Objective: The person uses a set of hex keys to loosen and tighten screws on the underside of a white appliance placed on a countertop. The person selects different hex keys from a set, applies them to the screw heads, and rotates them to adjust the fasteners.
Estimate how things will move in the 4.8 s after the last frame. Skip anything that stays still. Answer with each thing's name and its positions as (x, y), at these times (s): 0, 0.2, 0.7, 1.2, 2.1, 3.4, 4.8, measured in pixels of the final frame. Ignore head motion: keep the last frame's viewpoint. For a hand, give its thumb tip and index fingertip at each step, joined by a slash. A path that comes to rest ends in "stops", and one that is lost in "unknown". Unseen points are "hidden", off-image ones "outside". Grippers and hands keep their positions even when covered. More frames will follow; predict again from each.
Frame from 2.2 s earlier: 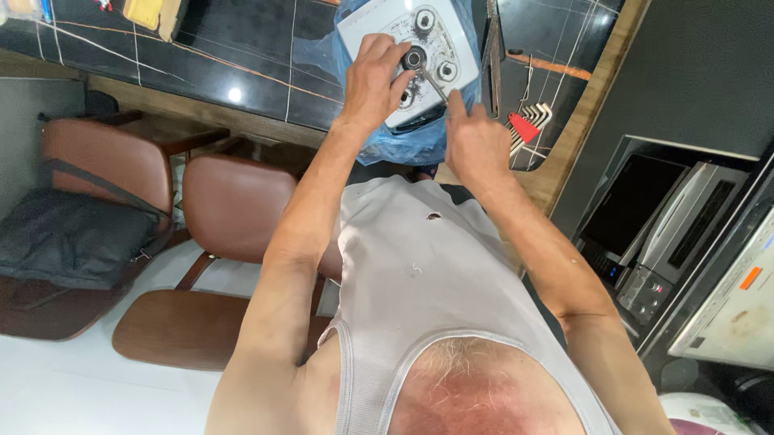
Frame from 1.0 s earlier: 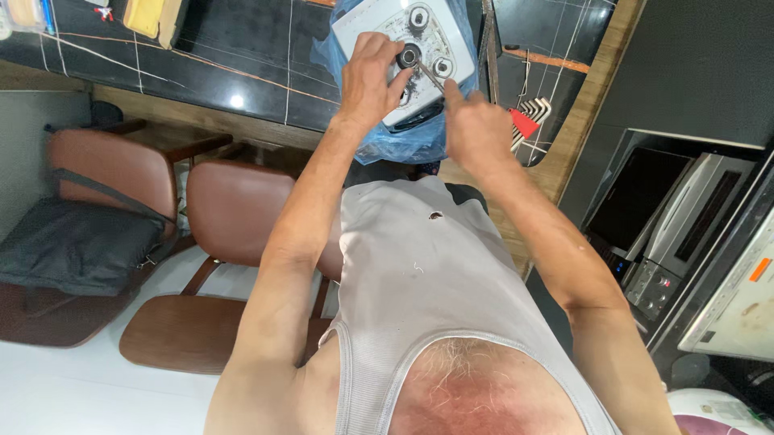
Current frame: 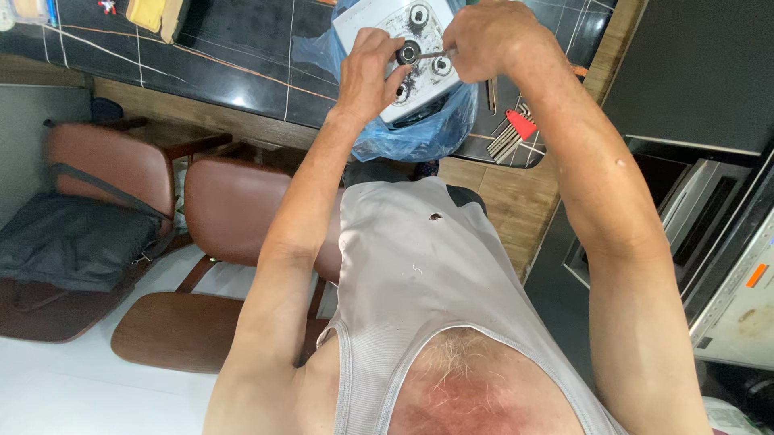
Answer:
thin metal screwdriver: (443, 53) (431, 54) (457, 73) (458, 74) (452, 81) (482, 92) (481, 117)
right hand: (472, 61)/(452, 55) (465, 62)/(453, 54) (466, 88)/(462, 72) (466, 92)/(460, 73) (462, 96)/(456, 82) (478, 112)/(489, 100) (506, 98)/(513, 93)

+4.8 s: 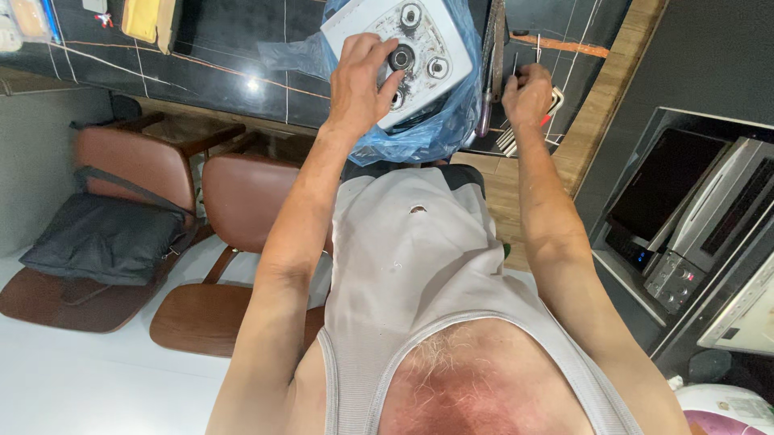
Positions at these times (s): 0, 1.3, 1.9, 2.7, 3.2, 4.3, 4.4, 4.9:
blue plastic bag: (406, 135) (406, 135) (406, 135) (411, 134) (418, 146) (395, 161) stops
flat rusty metal file: (499, 46) (494, 63) (446, 66) (479, 56) (542, 71) (426, 112) (436, 94) (413, 70)
left hand: (400, 77)/(394, 41) (397, 75)/(392, 41) (397, 76)/(392, 40) (379, 150)/(380, 133) (363, 171)/(360, 155) (402, 71)/(396, 40) stops
right hand: (512, 81)/(520, 75) (496, 105)/(493, 100) (466, 107)/(462, 104) (459, 96)/(476, 97) (509, 118)/(524, 124) (485, 168)/(492, 148) (488, 156)/(490, 138) (442, 110)/(447, 79)

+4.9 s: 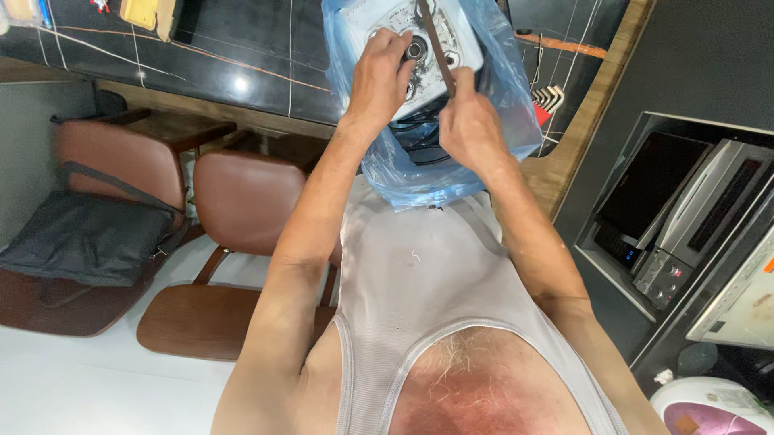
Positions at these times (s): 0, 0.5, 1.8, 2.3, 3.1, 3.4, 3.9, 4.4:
flat rusty metal file: (440, 58) (433, 53) (431, 54) (431, 52) (427, 53) (423, 51) (426, 61) (426, 60)
left hand: (411, 63)/(411, 32) (408, 63)/(411, 30) (410, 62)/(409, 34) (412, 62)/(410, 49) (415, 64)/(411, 35) stops
right hand: (452, 104)/(459, 73) (445, 106)/(448, 53) (445, 107)/(447, 55) (443, 107)/(446, 54) (437, 114)/(439, 57) (435, 114)/(434, 60) (438, 127)/(437, 73) (440, 121)/(438, 68)

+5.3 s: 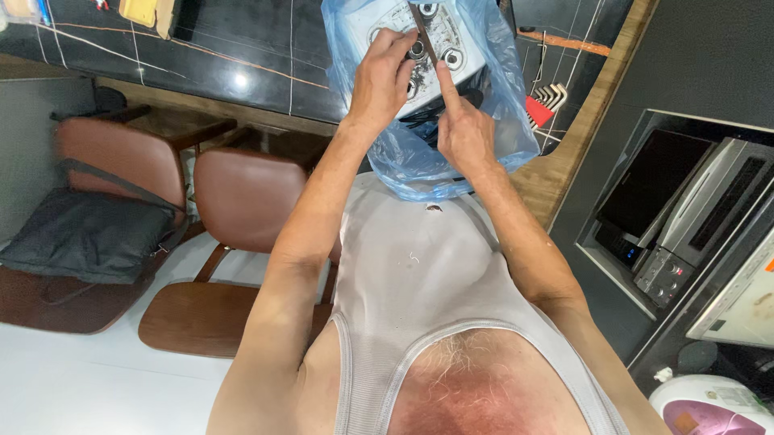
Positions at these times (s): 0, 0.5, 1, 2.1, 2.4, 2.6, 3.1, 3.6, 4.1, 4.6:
flat rusty metal file: (434, 60) (434, 60) (434, 61) (431, 61) (431, 60) (431, 61) (484, 72) (549, 92) (545, 56) (538, 33)
right hand: (449, 115)/(446, 63) (448, 114)/(447, 62) (447, 115)/(447, 62) (446, 115)/(446, 64) (446, 113)/(447, 63) (445, 114)/(447, 63) (520, 138)/(510, 89) (576, 156)/(568, 128) (515, 100)/(536, 79) (491, 80)/(499, 65)

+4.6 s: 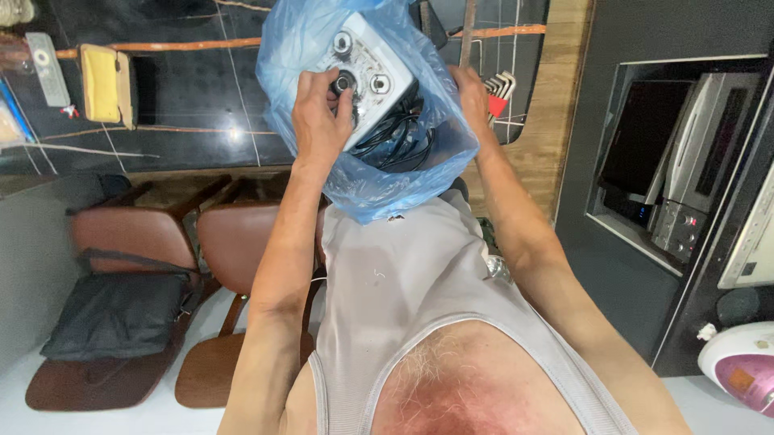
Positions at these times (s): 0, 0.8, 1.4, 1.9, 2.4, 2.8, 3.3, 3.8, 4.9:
flat rusty metal file: (467, 39) (470, 23) stops
ribbed steel rebar chisel: hidden hidden (538, 45) (429, 126) (411, 122) (409, 122) (399, 115) (406, 126) (413, 119)
right hand: (444, 86)/(449, 70) (430, 60)/(439, 68) (511, 54)/(518, 43) (443, 142)/(426, 102) (423, 135)/(408, 109) (417, 130)/(401, 108) (405, 124)/(395, 112) (415, 141)/(397, 113) (415, 130)/(400, 101)

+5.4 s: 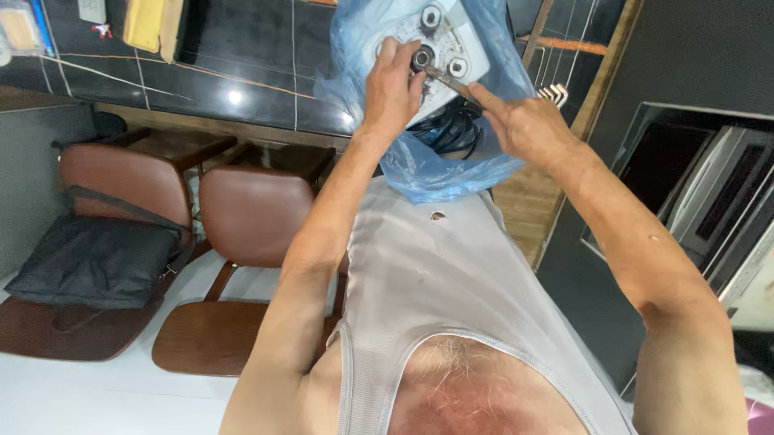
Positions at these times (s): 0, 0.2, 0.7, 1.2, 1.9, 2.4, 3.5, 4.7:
white blender base: (427, 59) (420, 64) (422, 76) (425, 70) (415, 69) (421, 48) (422, 29) (422, 32)
ribbed steel rebar chisel: (481, 104) (473, 101) (471, 88) (467, 70) (467, 77) (474, 62) (488, 70) (486, 71)
left hand: (422, 80)/(418, 46) (416, 81)/(410, 51) (421, 91)/(418, 66) (421, 88)/(420, 70) (415, 88)/(415, 74) (420, 64)/(423, 51) (419, 46)/(416, 11) (418, 44)/(413, 11)
right hand: (487, 118)/(474, 89) (482, 119)/(467, 90) (482, 93)/(467, 85) (461, 76)/(467, 73) (465, 87)/(457, 78) (470, 70)/(466, 65) (484, 79)/(473, 51) (484, 80)/(481, 55)

